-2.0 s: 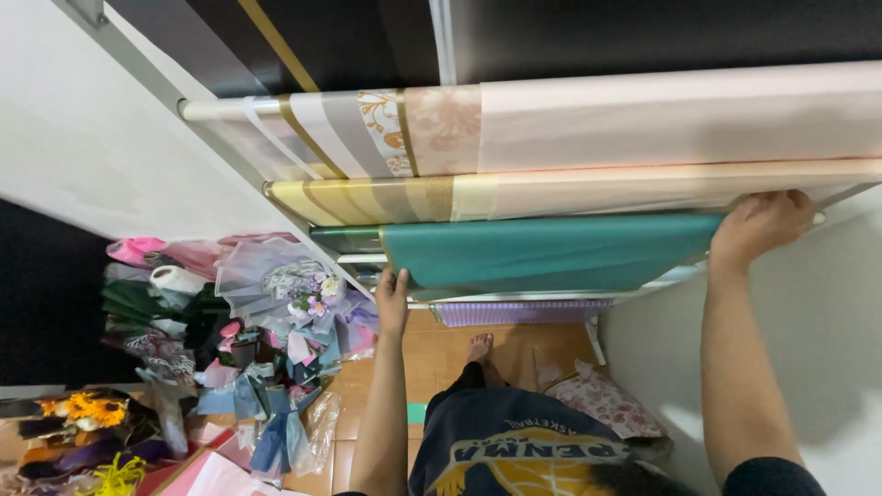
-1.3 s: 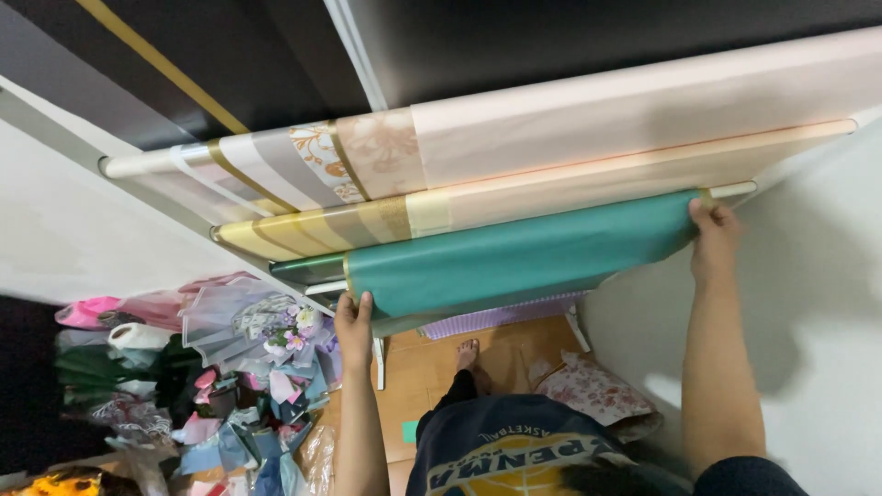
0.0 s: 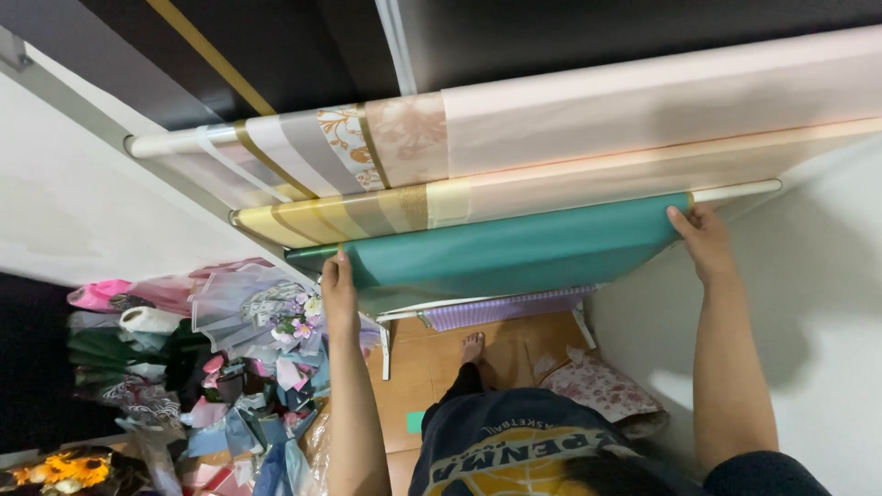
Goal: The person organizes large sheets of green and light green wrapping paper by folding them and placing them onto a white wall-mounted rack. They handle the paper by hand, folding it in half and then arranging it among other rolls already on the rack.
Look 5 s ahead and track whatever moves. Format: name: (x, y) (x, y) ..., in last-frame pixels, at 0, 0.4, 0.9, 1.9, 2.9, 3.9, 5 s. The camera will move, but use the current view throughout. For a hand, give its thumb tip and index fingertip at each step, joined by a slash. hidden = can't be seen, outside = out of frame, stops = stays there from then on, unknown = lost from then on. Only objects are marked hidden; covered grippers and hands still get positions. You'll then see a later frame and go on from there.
dark teal wrapping paper with gold edge: (513, 254) (514, 253) (524, 247) (520, 264) (513, 251) (509, 250) (510, 231)
left hand: (342, 253)/(345, 267) (349, 268)/(353, 264) (348, 261)/(345, 258) (352, 262)/(348, 259) (347, 260)/(333, 258) (444, 259)/(430, 242) (341, 260)/(332, 258)
right hand: (668, 208)/(671, 211) (678, 206)/(681, 208) (695, 204)/(702, 201) (686, 204)/(698, 205) (676, 207)/(692, 206) (538, 241)/(549, 226) (656, 223)/(661, 213)

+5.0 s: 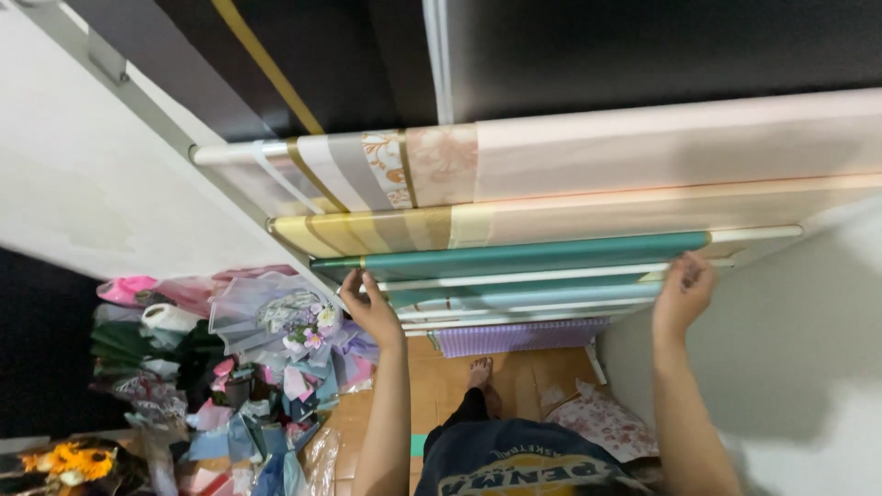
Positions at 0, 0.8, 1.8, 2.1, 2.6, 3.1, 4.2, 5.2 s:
dark teal wrapping paper with gold edge: (531, 259) (543, 250) (545, 255) (541, 253) (530, 257) (519, 271) (580, 242) (580, 242)
left hand: (364, 275)/(356, 272) (370, 273)/(363, 272) (364, 270)/(365, 274) (360, 277)/(348, 278) (431, 272)/(422, 251) (573, 299)/(586, 267) outside outside
right hand: (677, 261)/(683, 252) (697, 239)/(710, 250) (706, 247)/(724, 246) (715, 248)/(722, 252) (545, 265)/(545, 250) (629, 274)/(642, 258) outside outside

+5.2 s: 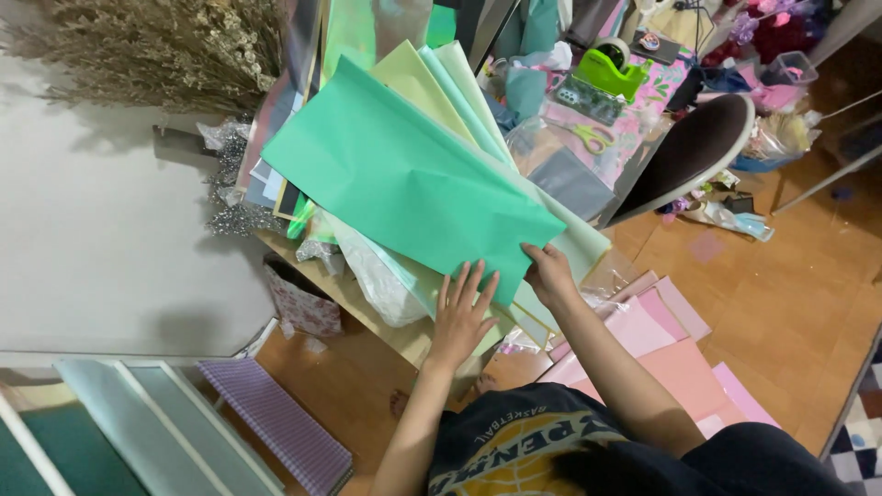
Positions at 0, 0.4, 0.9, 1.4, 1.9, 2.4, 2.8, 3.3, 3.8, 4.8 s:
bright green wrapping paper: (407, 186) (413, 176) (422, 200) (430, 211) (579, 192) (712, 274) (622, 238) (382, 310) (250, 407) (80, 495)
left hand: (495, 317)/(496, 275) (473, 249)/(484, 241) (450, 230)/(449, 226) (478, 286)/(489, 277) (360, 293)/(351, 267) (474, 264)/(472, 306) (465, 356)/(489, 367) outside outside outside
right hand: (523, 241)/(523, 238) (559, 215)/(530, 224) (574, 228)/(574, 231) (565, 206)/(545, 217) (633, 187)/(634, 147) (796, 229)/(762, 161) (722, 205)/(678, 162) (422, 252)/(373, 246) (269, 264)/(268, 263) outside

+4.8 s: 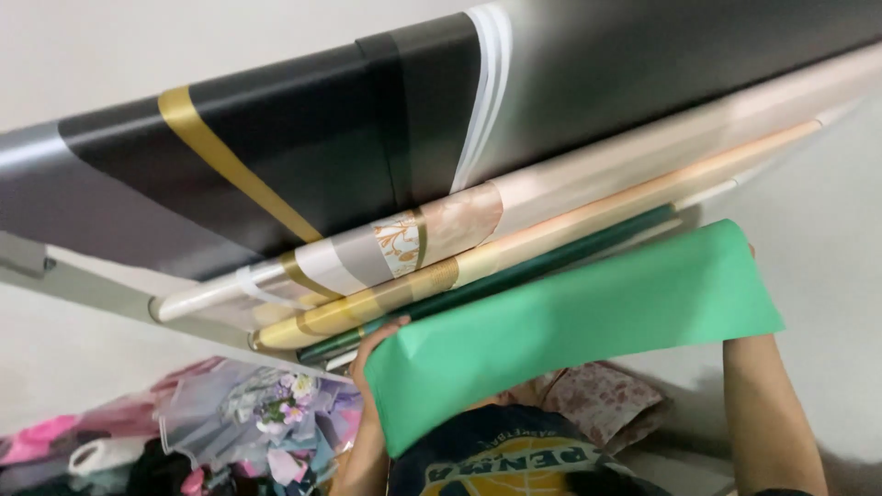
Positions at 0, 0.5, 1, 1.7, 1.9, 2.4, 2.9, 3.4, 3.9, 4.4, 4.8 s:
bright green wrapping paper: (565, 324) (578, 258) (547, 266) (542, 275) (544, 272) (561, 279) (548, 275) (552, 272) (574, 271) (575, 283) (570, 285)
left hand: (390, 343)/(404, 330) (382, 296)/(383, 298) (404, 295)/(354, 295) (380, 296)/(356, 300) (373, 297)/(355, 295) (493, 289)/(481, 279) (500, 271)/(479, 249) (472, 302)/(445, 297) (404, 348)/(405, 348) (391, 333)/(380, 322) (395, 335)/(374, 332)
right hand: (711, 269)/(708, 250) (632, 209)/(627, 195) (589, 226)/(593, 209) (584, 226)/(584, 225) (583, 227)/(589, 234) (570, 232)/(607, 246) (578, 227)/(597, 238) (676, 219)/(677, 218) (719, 211)/(722, 217) (703, 209)/(712, 201) (699, 199)/(702, 187)

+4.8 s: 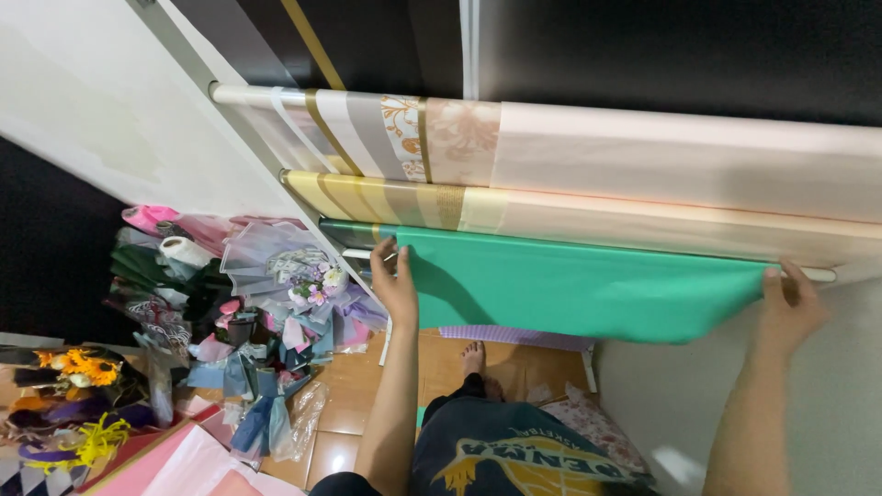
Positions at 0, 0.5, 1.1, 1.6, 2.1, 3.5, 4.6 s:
bright green wrapping paper: (579, 285) (579, 285) (573, 278) (565, 268) (564, 254) (555, 262) (443, 204)
left hand: (403, 249)/(388, 238) (403, 252)/(389, 238) (418, 262)/(403, 243) (501, 269)/(488, 252) (520, 269)/(497, 249) (466, 245)/(475, 237) (389, 253)/(378, 245)
right hand: (771, 272)/(782, 260) (766, 275)/(781, 265) (745, 279)/(771, 285) (595, 275)/(605, 263) (573, 273)/(596, 252) (605, 263)/(608, 246) (394, 246)/(393, 226)

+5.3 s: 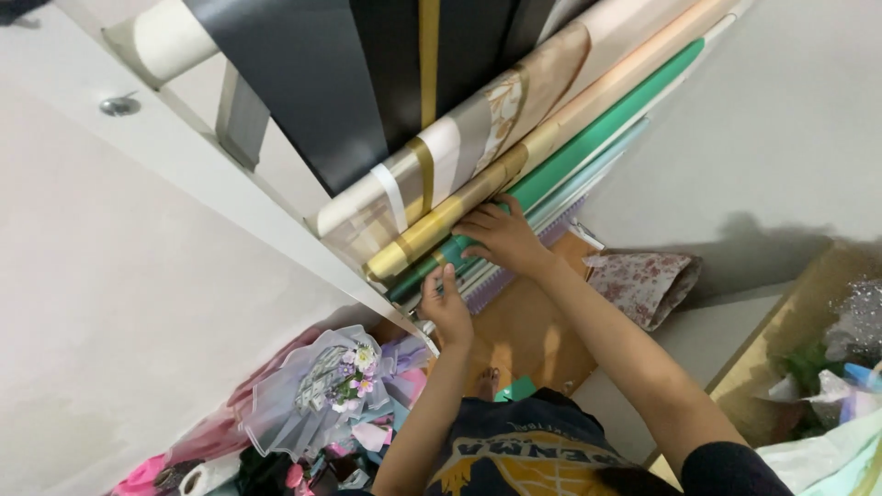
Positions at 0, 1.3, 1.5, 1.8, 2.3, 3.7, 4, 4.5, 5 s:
bright green wrapping paper: (579, 149) (552, 171) stops
pale mint wrapping paper with gold border: hidden outside outside outside outside (738, 474) (743, 403) (655, 280) (642, 165)
left hand: (449, 265)/(449, 268) outside outside outside (831, 446)/(811, 410) (596, 347)/(589, 336) (528, 302)/(521, 289) (482, 298)/(509, 295) (473, 258)/(489, 247)
right hand: (458, 258)/(457, 227) outside outside outside outside outside outside (779, 257)/(793, 257) (742, 89)/(753, 89)

